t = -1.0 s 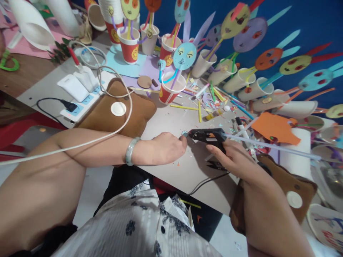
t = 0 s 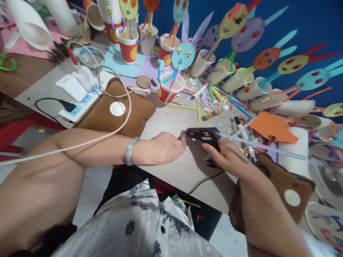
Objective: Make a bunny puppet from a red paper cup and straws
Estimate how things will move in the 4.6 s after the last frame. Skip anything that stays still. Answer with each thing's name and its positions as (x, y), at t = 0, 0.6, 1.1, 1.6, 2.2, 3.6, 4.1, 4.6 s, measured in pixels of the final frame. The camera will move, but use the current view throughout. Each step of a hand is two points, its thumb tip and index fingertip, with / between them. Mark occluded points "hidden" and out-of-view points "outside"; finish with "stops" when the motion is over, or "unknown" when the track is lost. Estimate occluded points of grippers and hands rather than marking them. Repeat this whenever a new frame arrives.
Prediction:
black hot glue gun: (205, 136) (205, 137) (206, 137) (255, 137) (223, 146) (226, 155) stops
small light blue paper circle: (183, 133) (183, 133) (183, 133) (184, 134) (183, 131) (197, 114) (201, 113) (198, 106)
left hand: (174, 145)/(181, 137) (174, 145)/(181, 137) (173, 144)/(181, 136) (172, 143)/(182, 136) (172, 141)/(177, 138) (185, 133)/(182, 133) (197, 110)/(191, 116) (195, 105)/(187, 108)
right hand: (202, 142)/(215, 153) (202, 143)/(215, 153) (202, 142)/(216, 153) (243, 141)/(244, 137) (222, 150)/(228, 145) (198, 113)/(203, 118) (202, 111)/(209, 117) (247, 101)/(250, 105)

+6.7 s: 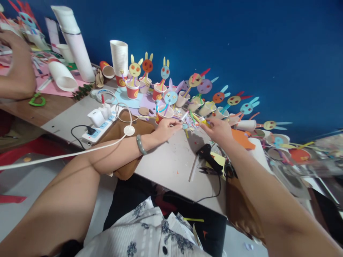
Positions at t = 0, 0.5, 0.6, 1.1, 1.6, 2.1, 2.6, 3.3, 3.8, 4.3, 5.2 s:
small light blue paper circle: (185, 126) (185, 126) (185, 126) (187, 127) (187, 130) (184, 124) (183, 118) (184, 113) (182, 113) (184, 117) (185, 115)
left hand: (182, 126)/(181, 129) (184, 126)/(180, 129) (182, 126)/(181, 129) (184, 126)/(182, 130) (185, 130)/(185, 132) (182, 126)/(183, 128) (179, 130)/(180, 131) (176, 115)/(177, 118) (178, 114)/(176, 117) (181, 115)/(179, 119) (181, 115)/(179, 119)
right hand: (199, 123)/(203, 124) (202, 129)/(206, 129) (201, 130)/(206, 130) (203, 125)/(205, 121) (186, 128)/(188, 129) (184, 123)/(189, 128) (180, 112)/(184, 114) (182, 111)/(186, 115) (187, 110)/(191, 115) stops

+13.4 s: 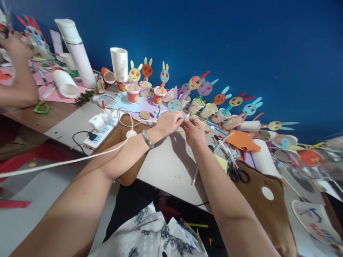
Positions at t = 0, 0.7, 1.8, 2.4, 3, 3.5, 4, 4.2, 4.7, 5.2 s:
small light blue paper circle: (185, 118) (185, 118) (187, 117) (185, 118) (184, 118) (184, 118) (183, 118) (181, 118) (185, 119) (197, 138)
left hand: (182, 118)/(179, 124) (181, 118)/(179, 123) (182, 118)/(180, 123) (181, 118)/(180, 121) (178, 118)/(179, 120) (178, 120)/(180, 118) (177, 119)/(179, 118) (177, 118)/(180, 117) (183, 118)/(183, 121) (197, 136)/(192, 138)
right hand: (182, 117)/(186, 121) (182, 115)/(186, 121) (182, 116)/(185, 120) (181, 119)/(187, 118) (181, 120)/(187, 119) (181, 119)/(187, 119) (184, 119)/(187, 120) (192, 115)/(197, 118) (203, 116)/(204, 119) (198, 140)/(194, 140)

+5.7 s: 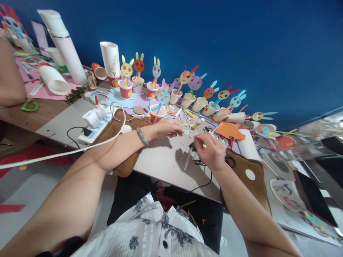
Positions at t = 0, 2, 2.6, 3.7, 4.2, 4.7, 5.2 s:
black hot glue gun: (195, 147) (200, 143) (201, 142) (204, 143) (198, 142) stops
small light blue paper circle: (186, 132) (182, 138) stops
left hand: (184, 133)/(181, 133) (179, 138)/(177, 138) stops
right hand: (196, 136)/(194, 138) (199, 148)/(197, 159) (199, 148)/(198, 160) (201, 148)/(204, 160) (195, 148)/(198, 160) stops

